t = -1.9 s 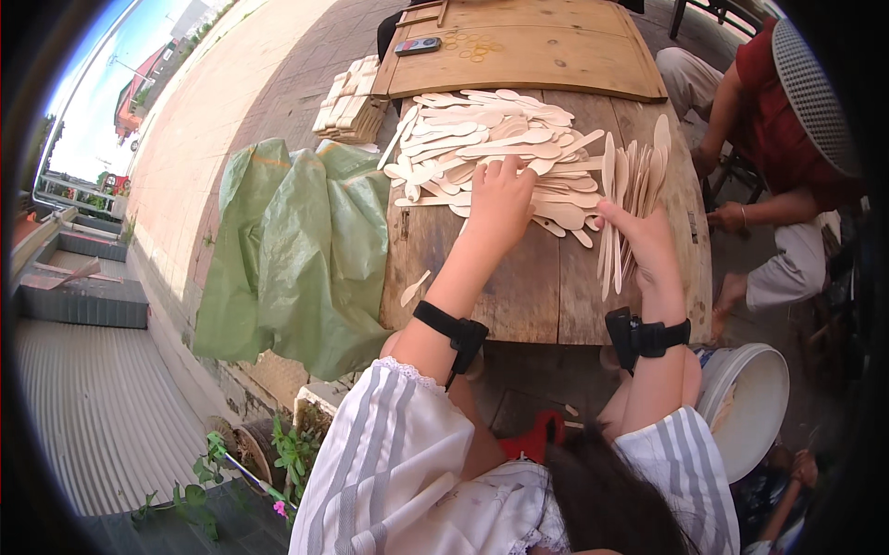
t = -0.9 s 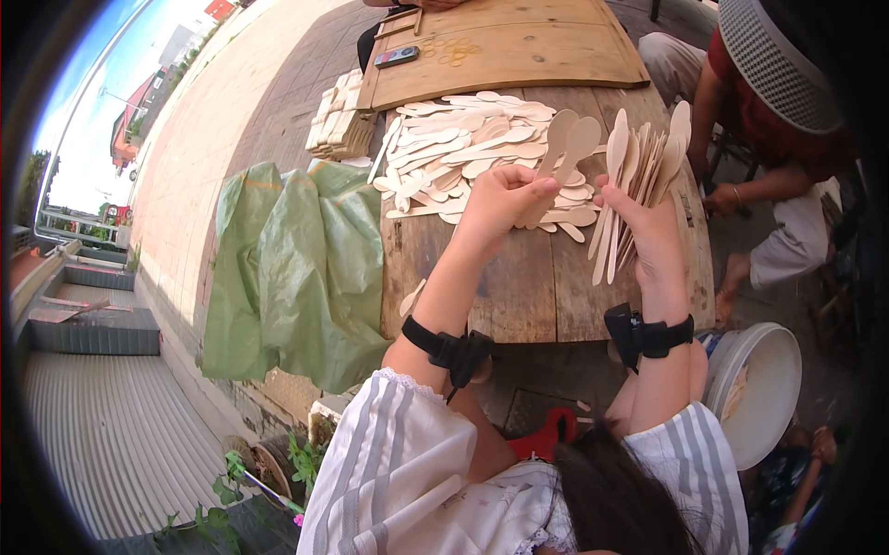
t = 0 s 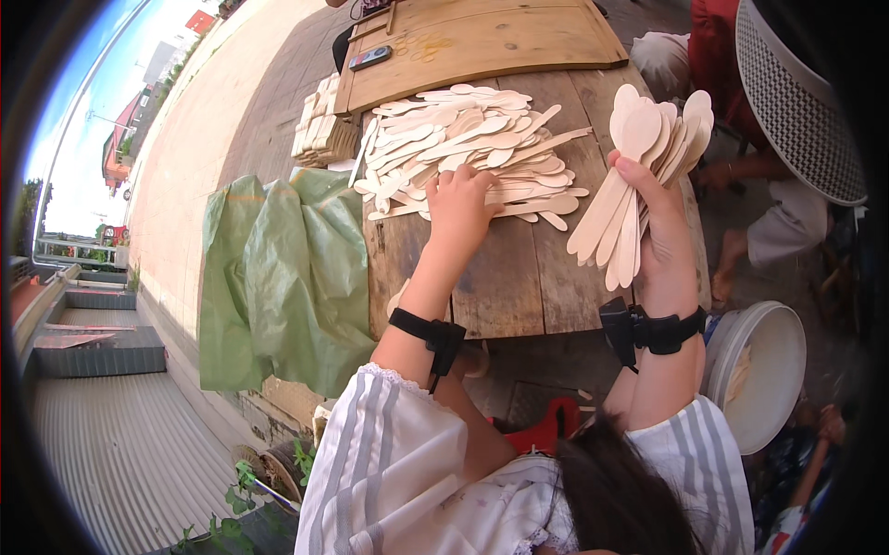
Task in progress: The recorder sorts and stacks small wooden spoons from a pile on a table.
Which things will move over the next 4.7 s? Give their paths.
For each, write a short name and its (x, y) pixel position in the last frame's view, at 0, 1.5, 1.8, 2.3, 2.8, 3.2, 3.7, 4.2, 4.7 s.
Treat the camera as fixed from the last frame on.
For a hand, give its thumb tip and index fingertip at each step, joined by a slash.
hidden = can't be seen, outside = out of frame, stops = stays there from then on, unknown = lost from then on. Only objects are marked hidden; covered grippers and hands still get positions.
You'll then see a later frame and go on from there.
large bunch of wooden spoons: (642, 173) (588, 196) (637, 188) (681, 185) (597, 187) (634, 178) (645, 178) (646, 181) (653, 181)
left hand: (507, 205)/(500, 190) (537, 186)/(516, 151) (531, 220)/(534, 204) (535, 200)/(533, 198) (559, 187)/(552, 182) (554, 199)/(543, 191) (537, 183)/(540, 176) (573, 198)/(561, 209) (566, 207)/(552, 217)
right hand: (619, 164)/(620, 140) (563, 207)/(558, 182) (623, 172)/(615, 158) (677, 163)/(666, 145) (572, 195)/(578, 160) (610, 165)/(603, 156) (636, 155)/(628, 141) (627, 166)/(617, 133) (649, 159)/(645, 132)

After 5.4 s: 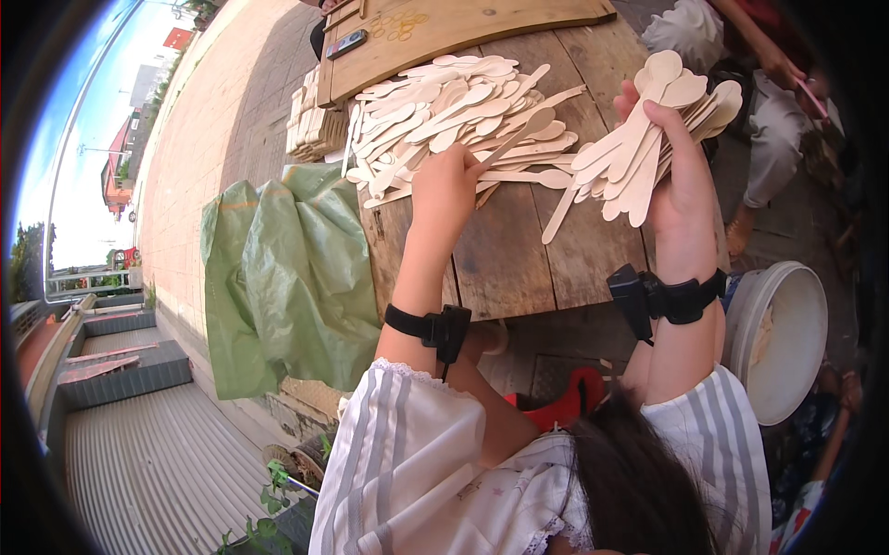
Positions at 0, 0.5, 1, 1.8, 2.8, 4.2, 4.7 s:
large bunch of wooden spoons: (653, 135) (613, 131) (633, 134) (645, 131) (575, 133) outside outside
wooden spoon: (511, 142) (557, 116) hidden hidden hidden hidden hidden
wooden spoon: hidden hidden hidden (478, 113) (531, 118) hidden hidden
left hand: (475, 168)/(465, 164) (532, 174)/(532, 184) (496, 179)/(490, 165) (487, 149)/(472, 143) (520, 151)/(529, 166) (492, 189)/(478, 170) (537, 273)/(532, 243)
right hand: (647, 104)/(643, 84) (588, 119)/(585, 89) (618, 122)/(610, 94) (628, 111)/(614, 89) (550, 142)/(547, 115) (490, 3)/outside outside

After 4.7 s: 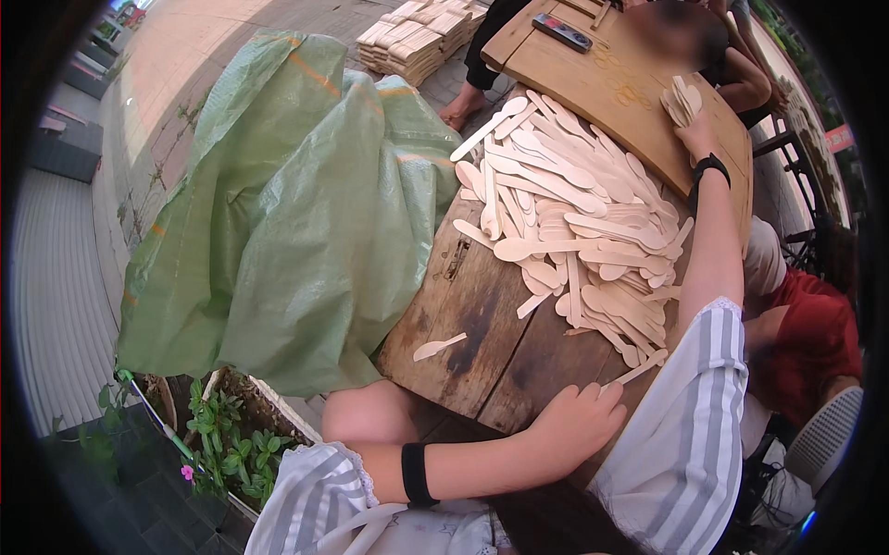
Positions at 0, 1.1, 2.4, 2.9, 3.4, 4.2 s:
large bunch of wooden spoons: (682, 103) (727, 153) (727, 153) (727, 153) (727, 153) hidden
small bunch of wooden spoons: hidden hidden hidden hidden (606, 318) (553, 346)
left hand: (583, 431)/(600, 412) (595, 435)/(612, 426) (599, 336)/(588, 306) (562, 302)/(542, 270) (622, 347)/(624, 327) (562, 324)/(570, 323)

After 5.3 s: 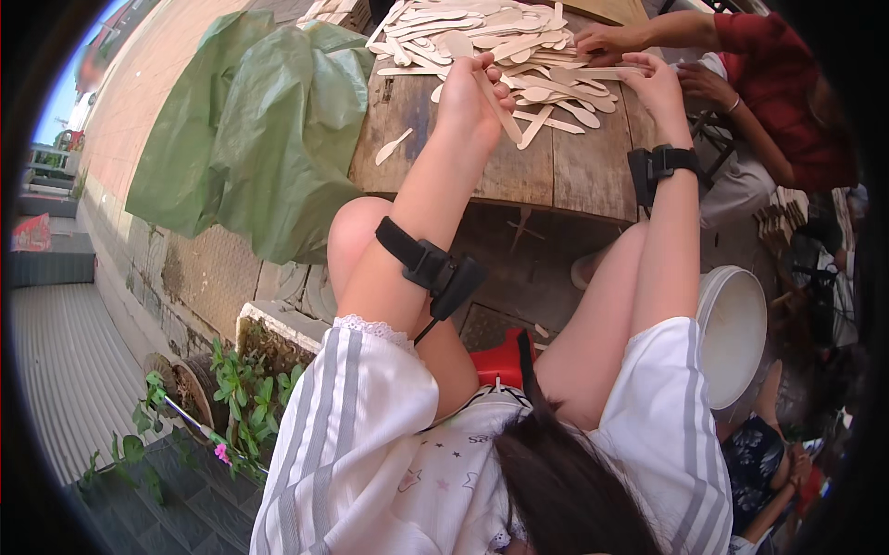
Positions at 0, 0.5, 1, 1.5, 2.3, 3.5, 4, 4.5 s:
small bunch of wooden spoons: (482, 83) (514, 71) (454, 37) (434, 74) (462, 69) (463, 64) (455, 62) (473, 64)
wooden spoon: (594, 72) (541, 16) hidden hidden hidden hidden hidden hidden
left hand: (481, 61)/(489, 58) (533, 46)/(533, 44) (474, 29)/(491, 43) (440, 62)/(453, 61) (484, 74)/(484, 65) (490, 68)/(487, 85) (501, 62)/(491, 70) (497, 66)/(496, 89)
right hand: (618, 69)/(622, 53) (609, 34)/(599, 33) (491, 101)/(487, 109) (524, 112)/(510, 106) (537, 79)/(540, 76) (544, 83)/(544, 70) (503, 49)/(492, 49) (578, 60)/(576, 46)

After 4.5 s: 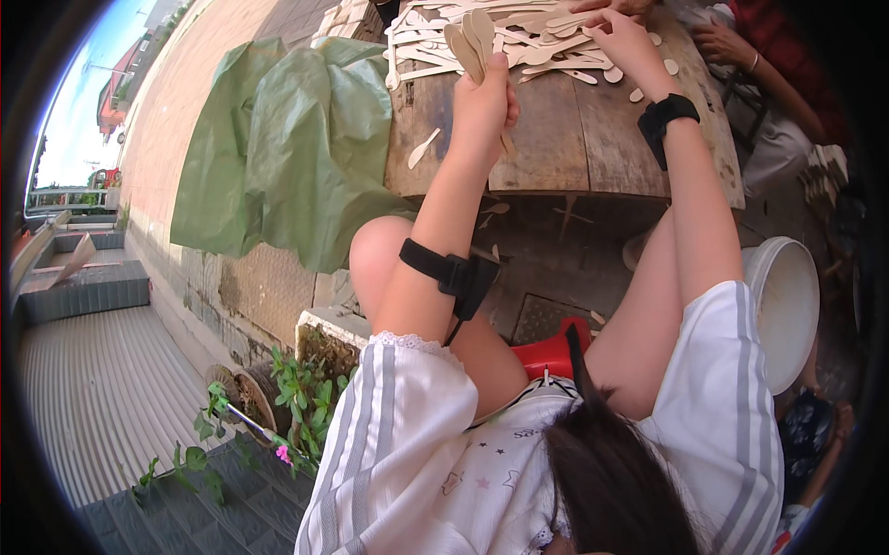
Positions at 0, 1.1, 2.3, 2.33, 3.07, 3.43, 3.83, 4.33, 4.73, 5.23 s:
small bunch of wooden spoons: (478, 58) (493, 50) (535, 76) (534, 76) (492, 69) (464, 63) (480, 82) (518, 87) (551, 91) (569, 88)
wooden spoon: hidden hidden hidden hidden (546, 10) (480, 52) hidden hidden hidden hidden
left hand: (503, 55)/(507, 79) (530, 55)/(532, 59) (566, 67)/(574, 80) (566, 67)/(574, 79) (504, 53)/(519, 55) (479, 53)/(501, 45) (473, 63)/(496, 69) (524, 76)/(543, 82) (561, 80)/(575, 87) (569, 68)/(590, 94)
right hand: (588, 33)/(583, 20) (609, 37)/(611, 27) (565, 32)/(558, 45) (564, 32)/(559, 45) outside/(611, 5) (533, 95)/(542, 89) (555, 98)/(573, 104) (658, 112)/(678, 115) (674, 116)/(683, 124) (610, 112)/(617, 138)

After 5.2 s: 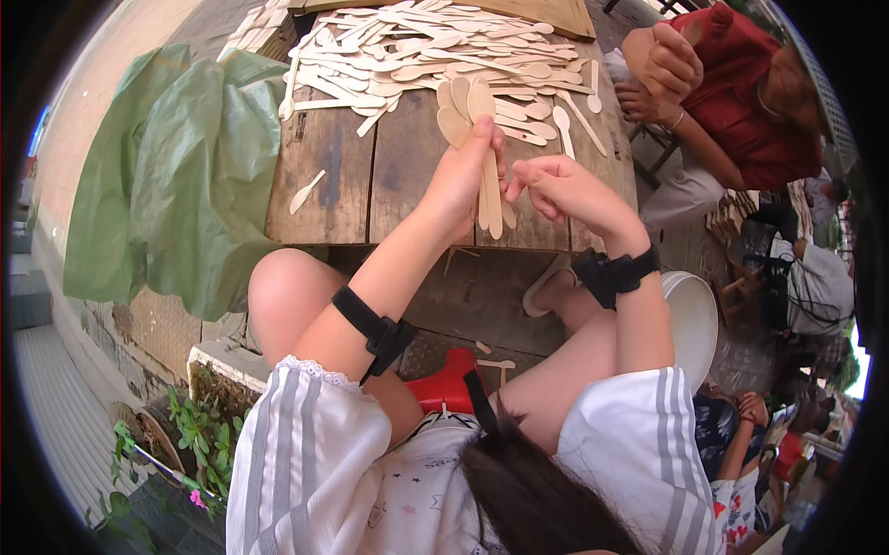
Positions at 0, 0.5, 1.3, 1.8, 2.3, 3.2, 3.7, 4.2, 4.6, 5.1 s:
small bunch of wooden spoons: (476, 139) (459, 138) (466, 137) (461, 126) (447, 89) (465, 120) (452, 99) (537, 163) (482, 128) (429, 125)
wooden spoon: (565, 135) (564, 146) (490, 165) hidden hidden hidden hidden hidden hidden hidden
wooden spoon: hidden hidden hidden (513, 136) (523, 120) hidden hidden hidden hidden hidden
wooden spoon: hidden hidden hidden hidden hidden hidden (556, 113) (557, 176) hidden hidden
left hand: (481, 117)/(499, 147) (491, 120)/(478, 144) (477, 113)/(486, 136) (493, 116)/(483, 141) (481, 99)/(469, 106) (509, 121)/(495, 136) (501, 125)/(479, 130) (570, 163)/(561, 191) (507, 106)/(508, 138) (447, 95)/(451, 121)
right hand: (516, 168)/(519, 193) (571, 172)/(585, 172) (519, 156)/(529, 162) (535, 140)/(553, 130) (566, 107)/(560, 99) (523, 126)/(540, 115) (593, 111)/(592, 102) (582, 138)/(567, 126) (539, 111)/(542, 97) (578, 122)/(582, 125)

